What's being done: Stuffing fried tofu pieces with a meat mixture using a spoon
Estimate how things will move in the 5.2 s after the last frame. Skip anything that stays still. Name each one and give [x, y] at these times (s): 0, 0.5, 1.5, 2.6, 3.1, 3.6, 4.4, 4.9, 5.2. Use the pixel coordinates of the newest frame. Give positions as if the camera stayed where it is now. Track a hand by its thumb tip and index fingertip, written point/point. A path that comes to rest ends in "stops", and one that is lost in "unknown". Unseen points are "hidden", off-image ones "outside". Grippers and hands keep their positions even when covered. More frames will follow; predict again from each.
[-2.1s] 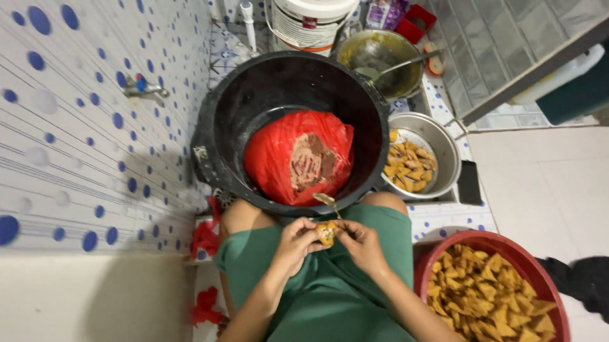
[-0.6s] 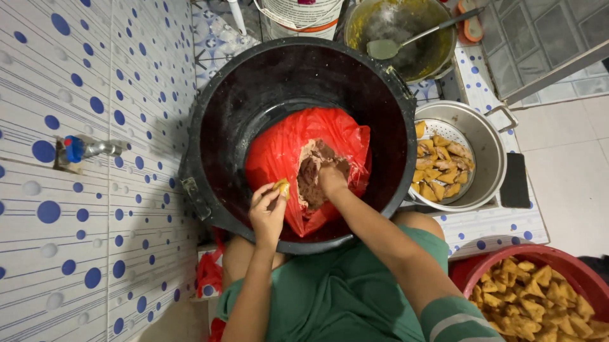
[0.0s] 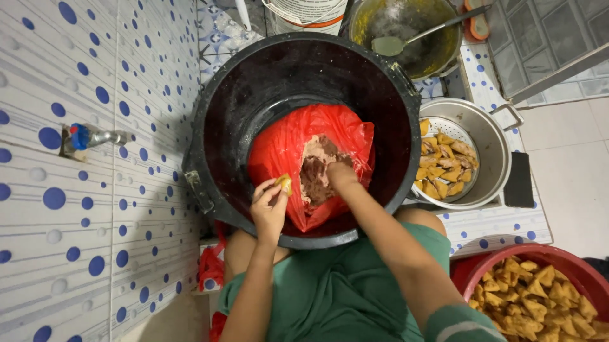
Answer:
gold metal spoon: hidden [345, 204] [368, 222] [374, 237] [363, 204] [328, 158] [332, 151] [338, 172] [340, 209]
fried tofu piece: [285, 184] [318, 202] [334, 213] [328, 213] [325, 216] [301, 198] [302, 195] [299, 193] [313, 204]
left hand: [285, 191]/[281, 183] [317, 203]/[313, 198] [324, 215]/[323, 214] [324, 218]/[320, 211] [319, 219]/[316, 213] [296, 202]/[292, 198] [296, 199]/[294, 194] [295, 195]/[293, 194] [307, 204]/[305, 205]
right hand: [335, 172]/[333, 175] [364, 225]/[354, 211] [390, 245]/[381, 232] [398, 252]/[385, 244] [386, 222]/[372, 213] [336, 167]/[339, 166] [338, 174]/[336, 174] [351, 188]/[346, 183] [359, 229]/[349, 215]

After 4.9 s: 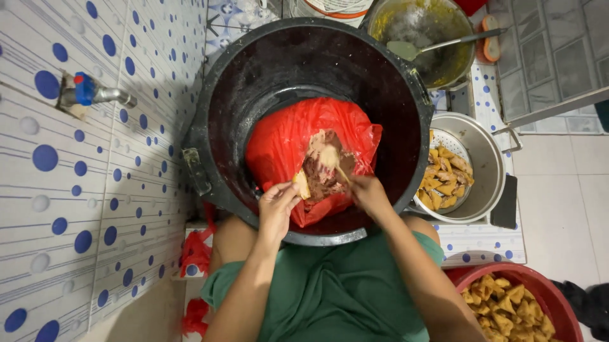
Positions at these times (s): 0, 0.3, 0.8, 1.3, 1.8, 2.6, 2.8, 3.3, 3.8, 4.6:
gold metal spoon: [339, 168] [343, 205] [353, 237] [369, 251] [378, 262] [400, 253] [385, 265] [409, 268] [445, 233] [455, 129]
fried tofu piece: [301, 184] [313, 198] [330, 225] [341, 237] [344, 241] [350, 264] [350, 268] [364, 275] [430, 259] [440, 143]
left hand: [297, 186]/[295, 184] [307, 196]/[305, 197] [321, 222]/[328, 216] [330, 235]/[334, 222] [334, 238]/[332, 238] [340, 257]/[344, 250] [343, 255]/[346, 248] [354, 261]/[361, 260] [354, 233]/[357, 237] [357, 222]/[353, 212]
right hand: [349, 186]/[345, 180] [359, 227]/[352, 213] [365, 257]/[363, 244] [386, 275]/[382, 263] [400, 286]/[391, 271] [420, 280]/[410, 271] [409, 289]/[399, 280] [389, 307]/[396, 271] [423, 264]/[432, 245] [445, 151]/[447, 146]

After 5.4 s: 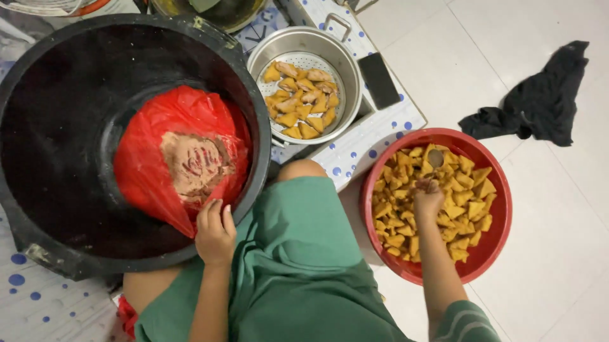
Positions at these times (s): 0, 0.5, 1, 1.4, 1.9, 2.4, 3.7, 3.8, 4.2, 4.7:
gold metal spoon: [434, 166] [420, 165] [388, 149] [298, 144] [276, 40] [272, 44] [241, 196] [242, 202] [245, 208] [246, 211]
fried tofu piece: [287, 69] [287, 69] [287, 69] [287, 69] [282, 62] [281, 57] [269, 81] stops
fried tofu piece: hidden hidden [358, 164] [234, 187] [220, 192] [218, 190] [225, 232] [227, 234] [229, 242] [226, 238]
left hand: [227, 206]/[219, 201] [227, 208]/[220, 204] [270, 202]/[262, 188] [238, 196]/[230, 185] [229, 200]/[209, 189] [228, 198]/[209, 188] [216, 237]/[218, 220] [215, 236]/[214, 218] [245, 255]/[229, 240] [225, 248]/[221, 231]
right hand: [415, 186]/[420, 183] [396, 176]/[405, 178] [354, 173]/[361, 169] [270, 174]/[277, 162] [285, 70]/[292, 49] [278, 54]/[292, 49] [223, 241]/[224, 222] [225, 244]/[227, 230] [230, 246]/[233, 240] [235, 242]/[238, 236]

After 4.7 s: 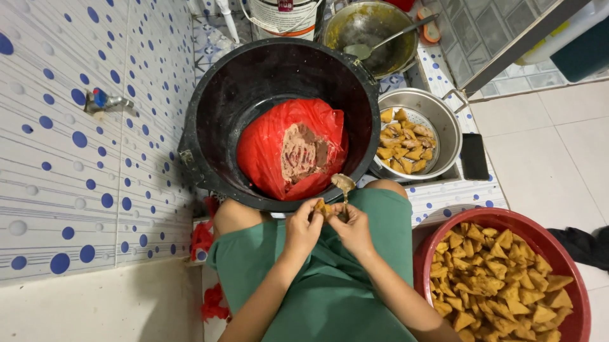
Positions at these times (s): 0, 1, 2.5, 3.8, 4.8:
gold metal spoon: [345, 195] [339, 194] [313, 138] [322, 147] [323, 174]
fried tofu piece: [322, 207] [324, 208] [291, 167] [292, 168] [307, 177]
left hand: [319, 213]/[322, 200] [317, 213]/[318, 206] [288, 173]/[287, 167] [290, 173]/[288, 167] [300, 177]/[299, 179]
right hand: [325, 214]/[329, 211] [328, 211]/[327, 209] [321, 161]/[323, 155] [328, 167]/[329, 161] [341, 198]/[329, 178]

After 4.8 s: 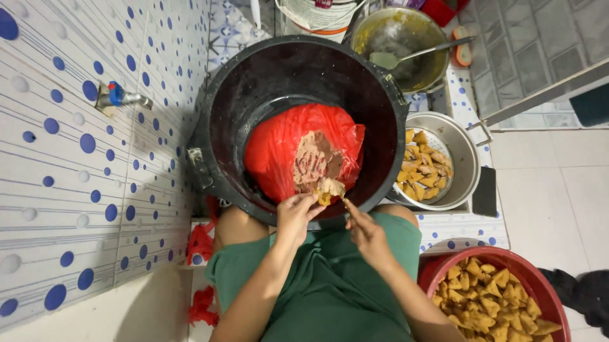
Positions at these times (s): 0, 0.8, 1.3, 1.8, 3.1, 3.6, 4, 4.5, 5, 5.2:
gold metal spoon: [341, 196] [341, 216] [347, 218] [344, 224] [358, 202] [354, 213] [377, 197] [457, 140] [464, 142] [491, 191]
fried tofu piece: [324, 197] [317, 205] [311, 192] [323, 203] [324, 215] [342, 236] [362, 220] [440, 153] [441, 156] [438, 160]
left hand: [316, 196]/[314, 197] [308, 208]/[309, 207] [311, 196]/[305, 190] [320, 206]/[315, 200] [320, 214]/[319, 209] [339, 229]/[341, 228] [338, 202]/[344, 209] [336, 205]/[332, 194] [337, 203]/[337, 194] [333, 205]/[333, 196]
right hand: [356, 224]/[347, 202] [367, 245]/[353, 224] [361, 234]/[354, 223] [364, 236]/[352, 226] [373, 226]/[365, 212] [355, 247]/[352, 223] [374, 228]/[373, 207] [444, 152]/[451, 150] [443, 152]/[451, 154] [464, 195]/[473, 196]

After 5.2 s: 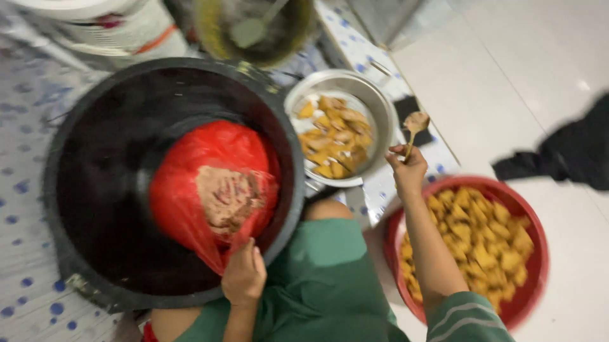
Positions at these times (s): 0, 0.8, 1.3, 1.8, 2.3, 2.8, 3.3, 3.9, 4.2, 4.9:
gold metal spoon: [412, 136] [497, 213] [485, 196] [473, 202] [331, 249] [320, 274] [313, 277] [299, 269] [293, 270] [257, 232]
fried tofu piece: hidden hidden hidden [436, 209] [308, 276] [298, 308] [290, 307] [279, 304] [277, 303] [252, 277]
left hand: [254, 249]/[250, 239] [253, 251]/[249, 243] [251, 254]/[249, 245] [265, 251]/[260, 242] [309, 296]/[299, 271] [288, 309]/[288, 293] [296, 321]/[283, 293] [270, 308]/[272, 294] [270, 302]/[268, 294] [246, 281]/[247, 270]
right hand: [389, 152]/[397, 150] [469, 223]/[476, 217] [474, 202]/[476, 210] [426, 205]/[441, 208] [307, 285]/[317, 261] [300, 311]/[306, 297] [292, 312]/[298, 298] [288, 301]/[287, 290] [284, 301]/[282, 290] [259, 269]/[261, 250]

